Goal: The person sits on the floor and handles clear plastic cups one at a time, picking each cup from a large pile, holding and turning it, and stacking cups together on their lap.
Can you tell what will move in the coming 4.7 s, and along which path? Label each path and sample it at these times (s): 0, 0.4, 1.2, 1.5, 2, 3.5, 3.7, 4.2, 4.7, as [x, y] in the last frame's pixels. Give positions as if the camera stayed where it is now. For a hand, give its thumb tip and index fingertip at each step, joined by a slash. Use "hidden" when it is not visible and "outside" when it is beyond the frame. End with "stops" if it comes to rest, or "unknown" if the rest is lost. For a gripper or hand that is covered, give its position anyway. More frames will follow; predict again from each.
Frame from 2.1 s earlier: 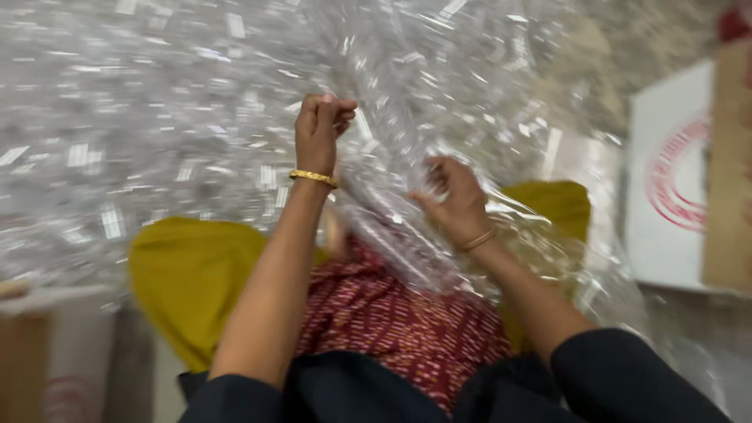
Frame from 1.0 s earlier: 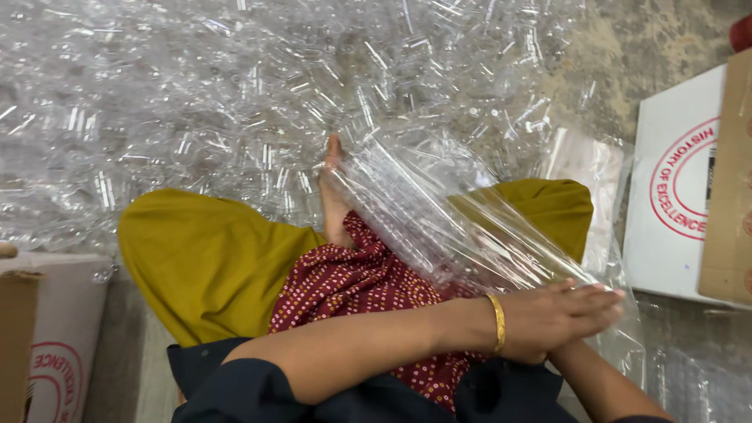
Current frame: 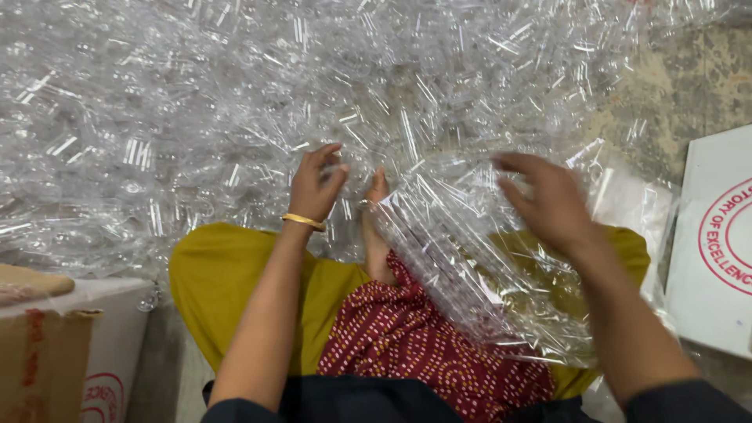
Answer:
stack of clear plastic cups: hidden [356, 194] [348, 196] [346, 192] [355, 194] [357, 216] stops
clear plastic cup: hidden hidden hidden [347, 114] [361, 149] hidden hidden hidden hidden
clear plastic cup: hidden hidden hidden hidden hidden [380, 88] [364, 114] [360, 160] hidden
left hand: [343, 173]/[336, 148] [347, 165]/[358, 151] [343, 171]/[339, 160] [349, 171]/[337, 150] [358, 168]/[344, 138] [345, 162]/[355, 156] [349, 164]/[357, 159] [351, 161]/[351, 141] [361, 166]/[362, 145]
right hand: [508, 187]/[507, 167] [415, 149]/[406, 137] [350, 123]/[351, 117] [345, 125]/[347, 118] [372, 111]/[371, 112] [384, 117]/[385, 68] [381, 121]/[369, 95] [372, 143]/[371, 141] [391, 127]/[390, 130]

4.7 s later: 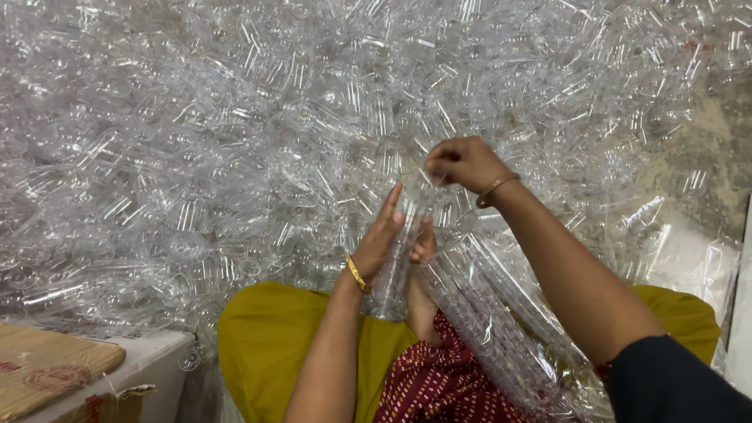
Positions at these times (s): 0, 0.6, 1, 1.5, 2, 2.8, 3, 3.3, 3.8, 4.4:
stack of clear plastic cups: [396, 258] [392, 265] [389, 268] [390, 273] [388, 268] [374, 264] [373, 242] [380, 230] [379, 226] [366, 223]
clear plastic cup: hidden [414, 107] [406, 164] [406, 217] hidden hidden hidden hidden hidden hidden
left hand: [400, 213]/[398, 186] [385, 211]/[388, 184] [383, 209]/[387, 185] [399, 221]/[395, 193] [388, 214]/[396, 191] [354, 208]/[364, 168] [339, 192]/[343, 151] [345, 191]/[356, 151] [352, 194]/[354, 173] [330, 199]/[331, 163]
right hand: [428, 168]/[426, 170] [410, 111]/[419, 89] [421, 172]/[403, 149] [427, 196]/[404, 182] [433, 130]/[423, 112] [417, 234]/[407, 201] [383, 304]/[375, 269] [389, 284]/[394, 241] [402, 293]/[401, 224] [409, 293]/[402, 244]

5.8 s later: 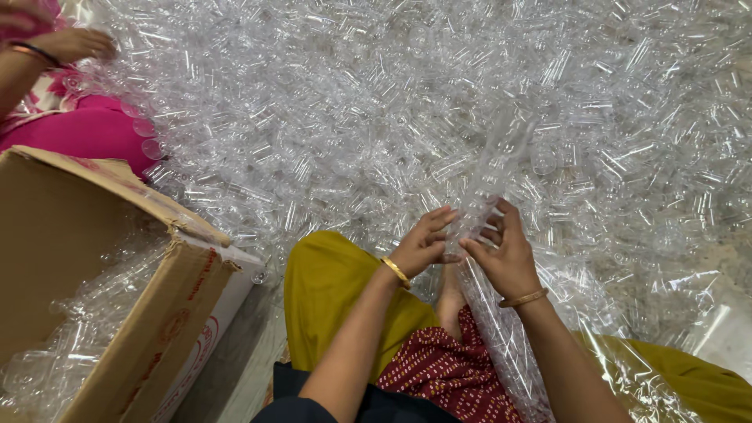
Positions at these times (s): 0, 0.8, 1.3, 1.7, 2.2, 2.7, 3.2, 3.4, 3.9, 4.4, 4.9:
stack of clear plastic cups: [488, 182] [489, 180] [459, 199] [442, 181] [446, 152] [464, 185] [459, 187] [456, 190] [453, 179] [490, 189] [490, 194]
left hand: [445, 245]/[452, 214] [439, 222]/[439, 223] [458, 244]/[446, 206] [442, 243]/[429, 198] [452, 224]/[436, 183] [438, 188]/[443, 170] [459, 205]/[446, 156] [455, 212]/[439, 155] [452, 201]/[431, 147] [453, 247]/[464, 190] [464, 258]/[470, 205]
right hand: [462, 242]/[489, 201] [457, 237]/[488, 203] [463, 261]/[474, 223] [526, 223]/[535, 212] [488, 256]/[502, 241] [460, 272]/[464, 242] [460, 275]/[472, 242] [459, 275]/[477, 219] [465, 280]/[474, 230] [577, 192]/[619, 148] [520, 215]/[565, 164]

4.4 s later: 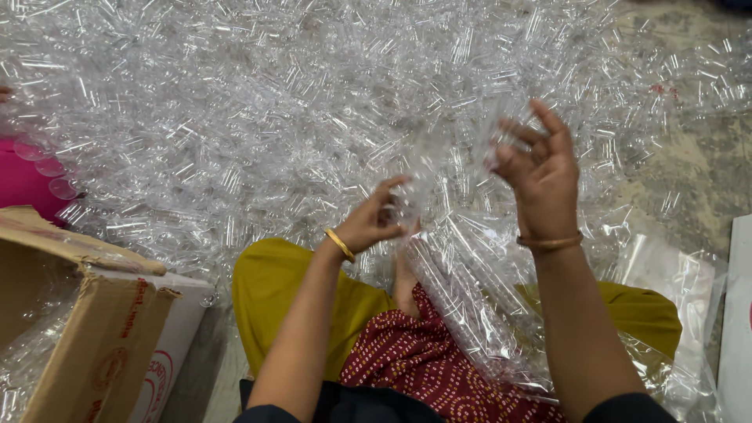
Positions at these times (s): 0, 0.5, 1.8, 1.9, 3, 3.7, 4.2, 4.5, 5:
stack of clear plastic cups: [429, 170] [429, 174] [389, 127] [395, 128] [387, 136] [431, 177] [427, 146] [441, 143] [419, 149]
left hand: [405, 232]/[406, 176] [417, 240]/[414, 190] [410, 202]/[391, 153] [414, 202]/[395, 153] [410, 205]/[396, 164] [407, 245]/[407, 197] [416, 217]/[407, 182] [408, 221]/[412, 219] [394, 203]/[394, 210]
right hand: [499, 156]/[528, 109] [457, 188]/[488, 134] [706, 219]/[693, 198] outside/[749, 210] [496, 200]/[498, 177] [469, 125]/[462, 121] [414, 231]/[430, 192] [420, 227]/[439, 185] [414, 242]/[425, 193]

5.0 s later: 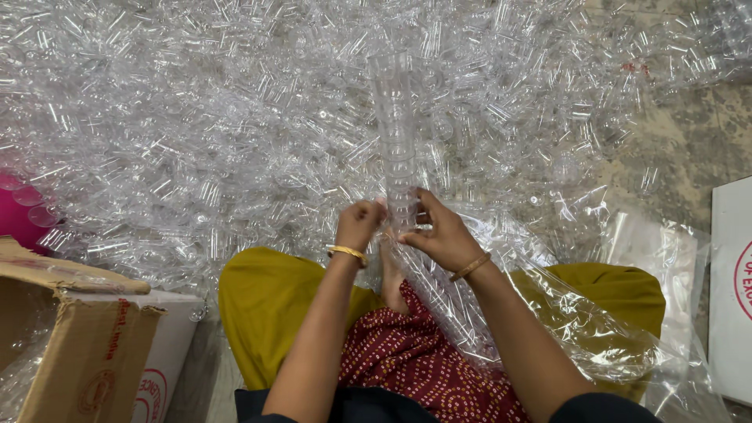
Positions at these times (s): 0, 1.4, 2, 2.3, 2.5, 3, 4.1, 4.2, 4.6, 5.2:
stack of clear plastic cups: [398, 147] [387, 200] [388, 202] [388, 190] [378, 179] [432, 152] [418, 150] [418, 151] [414, 144] [396, 147]
left hand: [381, 202]/[382, 209] [352, 155]/[376, 148] [375, 170]/[382, 156] [372, 168]/[374, 152] [357, 170]/[358, 155] [401, 236]/[406, 204] [402, 230]/[403, 231] [402, 230]/[402, 232] [391, 210]/[381, 200] [401, 218]/[382, 184]
right hand: [401, 239]/[409, 190] [393, 286]/[401, 246] [402, 278]/[407, 247] [405, 277]/[416, 242] [419, 271]/[427, 237] [424, 176]/[433, 143] [407, 228]/[422, 200] [406, 228]/[420, 202] [405, 225]/[419, 197] [408, 227]/[417, 184]

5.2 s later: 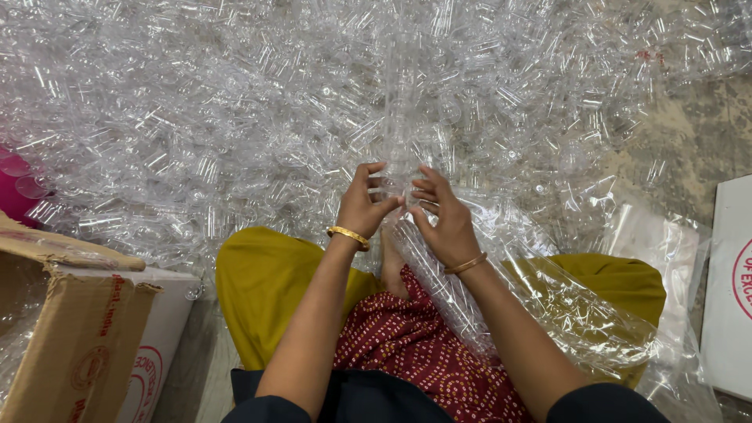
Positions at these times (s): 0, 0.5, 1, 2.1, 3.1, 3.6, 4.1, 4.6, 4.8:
clear plastic bag: [526, 286] [526, 286] [526, 286] [526, 286] [526, 286] [526, 286] [511, 282] [535, 295] [521, 299]
stack of clear plastic cups: [401, 129] [422, 134] [431, 143] [425, 136] [415, 173] [606, 229] [607, 360] [522, 282] [520, 275]
left hand: [403, 202]/[383, 167] [405, 204]/[384, 171] [399, 207]/[385, 175] [421, 220]/[412, 180] [397, 173]/[413, 157] [565, 343]/[568, 302] [569, 344]/[627, 328] [602, 414]/outside outside
right hand: [409, 212]/[420, 168] [407, 212]/[406, 187] [421, 196]/[446, 146] [407, 228]/[421, 197] [414, 254]/[435, 220] [588, 314]/[639, 293] outside/[665, 412] [538, 319]/[555, 290] [542, 344]/[559, 311]

